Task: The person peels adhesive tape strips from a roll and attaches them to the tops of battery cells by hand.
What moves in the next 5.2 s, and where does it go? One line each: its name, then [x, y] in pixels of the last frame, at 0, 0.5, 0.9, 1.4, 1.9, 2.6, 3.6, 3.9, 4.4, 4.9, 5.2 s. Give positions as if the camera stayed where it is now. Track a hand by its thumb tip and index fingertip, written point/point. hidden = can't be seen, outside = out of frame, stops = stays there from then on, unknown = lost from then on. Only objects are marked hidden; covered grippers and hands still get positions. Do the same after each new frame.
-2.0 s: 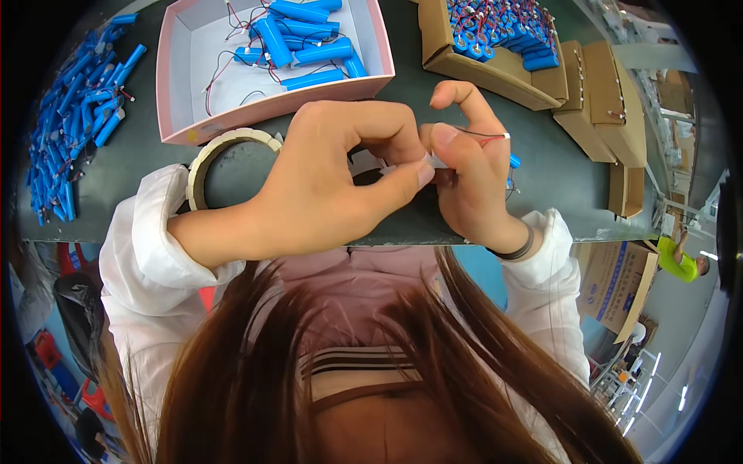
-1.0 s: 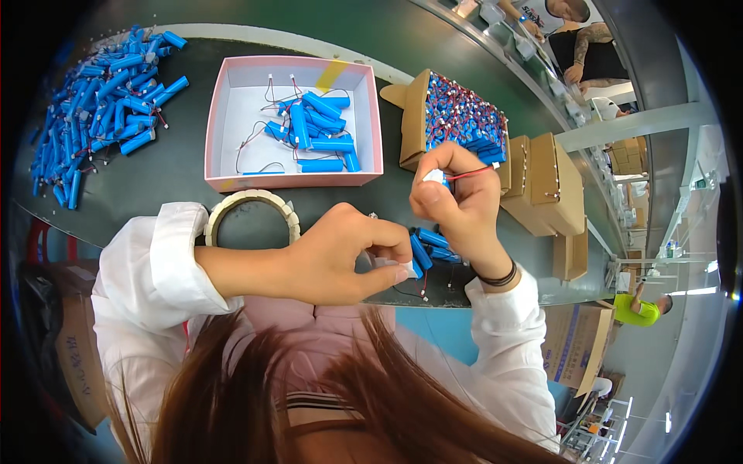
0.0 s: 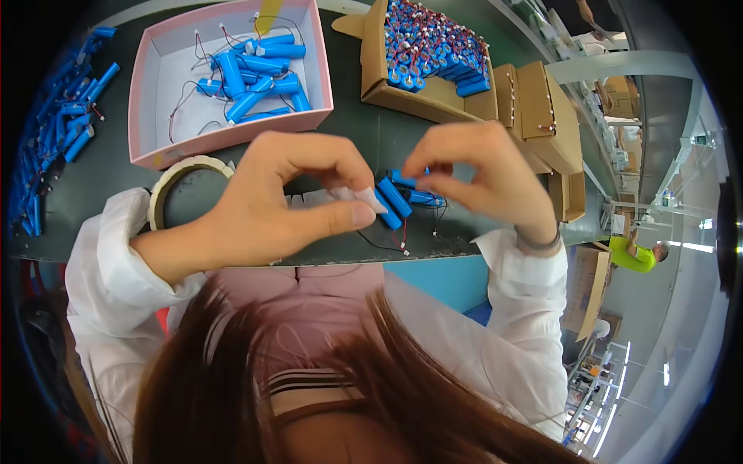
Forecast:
blue battery cell with wires: [395, 197] [380, 198] [388, 183] [380, 161] [381, 154] [381, 143] [371, 180] [374, 181] [368, 183] [362, 162] [365, 162]
strip of white tape pieces: [358, 200] [363, 176] [365, 187] [363, 173] [359, 188] [358, 180] [356, 183] [360, 182] [354, 181] [349, 165] [349, 168]
left hand: [361, 220]/[357, 207] [364, 184]/[355, 179] [362, 202]/[365, 188] [362, 186]/[362, 179] [357, 198]/[354, 193] [347, 191]/[364, 162] [350, 178]/[365, 143] [352, 179]/[367, 146] [348, 179]/[360, 151] [342, 161]/[343, 132] [353, 175]/[356, 135]
right hand: [430, 183]/[418, 175] [398, 220]/[387, 213] [400, 181]/[393, 166] [382, 182]/[372, 147] [364, 166]/[358, 158] [382, 162]/[387, 138] [366, 187]/[378, 153] [364, 190]/[374, 151] [367, 194]/[370, 158] [362, 174]/[336, 159] [365, 146]/[348, 162]

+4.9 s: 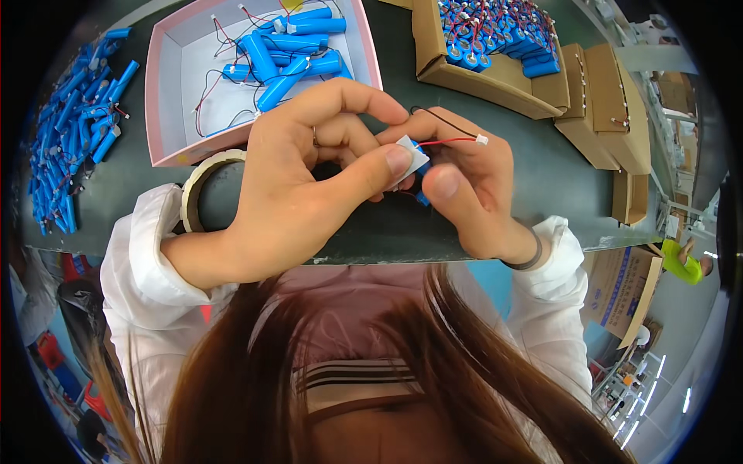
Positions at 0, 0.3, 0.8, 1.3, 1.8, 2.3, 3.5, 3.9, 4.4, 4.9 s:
blue battery cell with wires: [418, 158] [422, 155] [454, 133] [473, 109] outside [271, 63] stops
strip of white tape pieces: [403, 161] [402, 166] hidden hidden hidden [388, 177] [411, 176] [406, 172] [408, 170] [398, 176]
left hand: [394, 157]/[395, 120] [407, 175]/[410, 125] [374, 188]/[416, 196] [392, 213]/[439, 224] [418, 225]/[449, 235] [398, 185]/[427, 137] [389, 190]/[374, 39] [396, 178]/[397, 91] [399, 171]/[400, 129] [396, 171]/[395, 145]
right hand: [418, 178]/[386, 156] [421, 141]/[401, 157] [461, 102]/[435, 106] [501, 92]/[450, 76] outside [464, 198]/[446, 182] [427, 186]/[429, 158] [421, 173]/[429, 146] [416, 175]/[427, 147] [414, 174]/[425, 149]

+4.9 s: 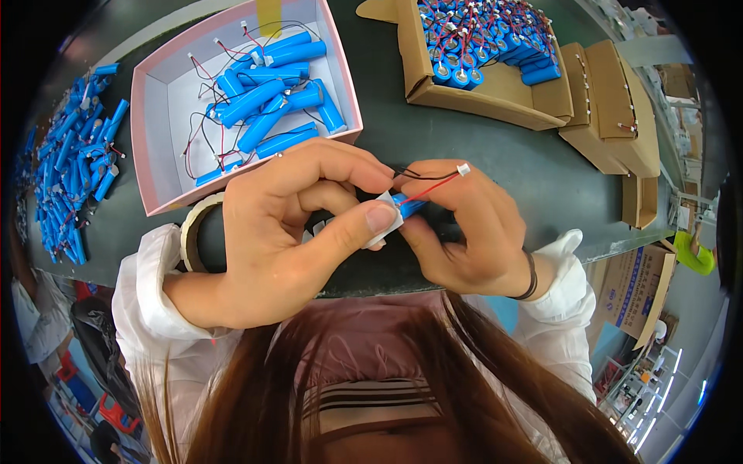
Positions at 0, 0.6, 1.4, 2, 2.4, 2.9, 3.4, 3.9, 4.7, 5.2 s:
blue battery cell with wires: [406, 205] [413, 204] hidden hidden [380, 178] hidden hidden hidden hidden hidden
strip of white tape pieces: [383, 219] [384, 227] [367, 242] [353, 253] hidden hidden hidden hidden hidden hidden
left hand: [380, 214]/[379, 185] [382, 210]/[377, 167] [426, 199]/[400, 163] [395, 214]/[394, 211] [369, 222]/[369, 219] [367, 226]/[381, 214] [345, 230]/[361, 213] [330, 234]/[338, 218] [395, 287]/[390, 273] [387, 274]/[380, 263]
right hand: [406, 207]/[413, 184] [398, 214]/[381, 188] [433, 167]/[427, 150] [402, 186]/[390, 166] [387, 170]/[372, 163] [465, 120]/[438, 122] [409, 61]/[366, 71] [379, 78]/[359, 92] [267, 88]/[231, 52] [199, 112]/[197, 102]

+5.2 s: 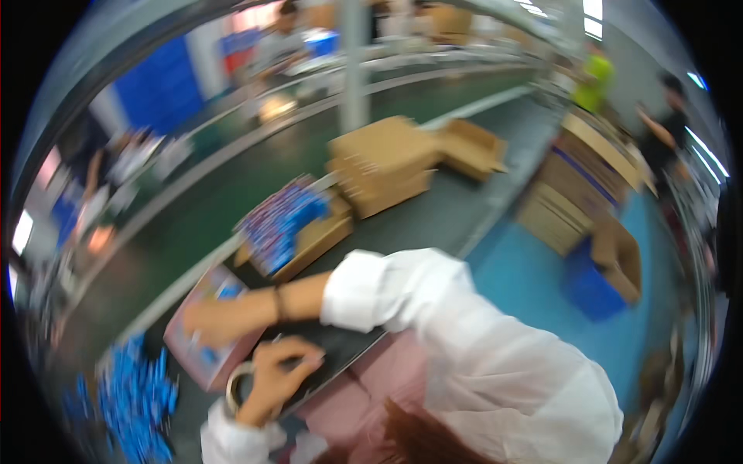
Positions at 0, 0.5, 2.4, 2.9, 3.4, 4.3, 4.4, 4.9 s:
blue battery cell with wires: hidden [366, 288] [366, 288] [366, 288] [345, 291] [309, 280] [301, 272] [307, 290]
strip of white tape pieces: hidden [296, 354] hidden [328, 335] [316, 333] [296, 329] [293, 328] [286, 324]
left hand: [323, 358]/[318, 357] [300, 359]/[293, 344] [313, 358]/[319, 352] [327, 340]/[329, 331] [307, 342]/[309, 332] [298, 333]/[298, 318] [294, 328]/[292, 309] [282, 324]/[262, 284]
right hand: [208, 341]/[204, 338] [344, 310]/[330, 295] unknown

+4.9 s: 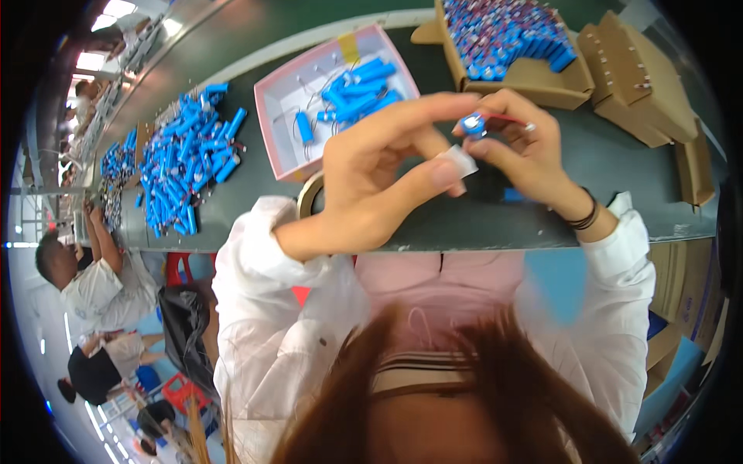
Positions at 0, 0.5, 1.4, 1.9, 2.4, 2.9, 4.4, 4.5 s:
blue battery cell with wires: [474, 124] [492, 130] [492, 181] [489, 181] [474, 181] [471, 178] [384, 61] [372, 65]
strip of white tape pieces: [457, 164] [477, 163] [469, 163] [468, 163] [459, 163] [466, 182] hidden hidden
left hand: [452, 160]/[455, 83] [473, 172]/[464, 127] [463, 166]/[456, 118] [462, 166]/[460, 122] [456, 157]/[454, 124] [470, 165]/[466, 136] [483, 203]/[494, 182] [484, 203]/[495, 182]
right hand: [475, 144]/[471, 117] [496, 144]/[495, 112] [485, 173]/[482, 147] [480, 177]/[480, 148] [479, 173]/[470, 150] [487, 162]/[472, 165] [366, 82]/[348, 64] [355, 84]/[329, 65]

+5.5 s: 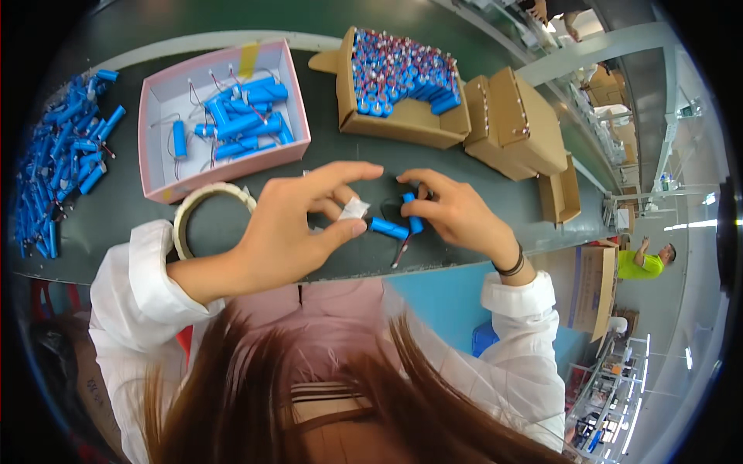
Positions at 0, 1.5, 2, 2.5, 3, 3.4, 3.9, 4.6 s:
blue battery cell with wires: [412, 212] [371, 188] [402, 219] [413, 196] [383, 190] [378, 200] [372, 201] [368, 201]
strip of white tape pieces: [353, 211] [348, 197] [346, 208] [348, 202] [364, 201] [363, 196] [355, 196] [353, 196]
left hand: [354, 227]/[372, 172] [351, 208]/[345, 154] [347, 214]/[343, 157] [350, 215]/[346, 209] [353, 209]/[349, 208] [351, 199]/[346, 206] stops
right hand: [433, 217]/[412, 211] [372, 198]/[355, 182] [355, 210]/[365, 201] [375, 198]/[377, 181] [377, 201]/[362, 184] [362, 209]/[357, 186] stops

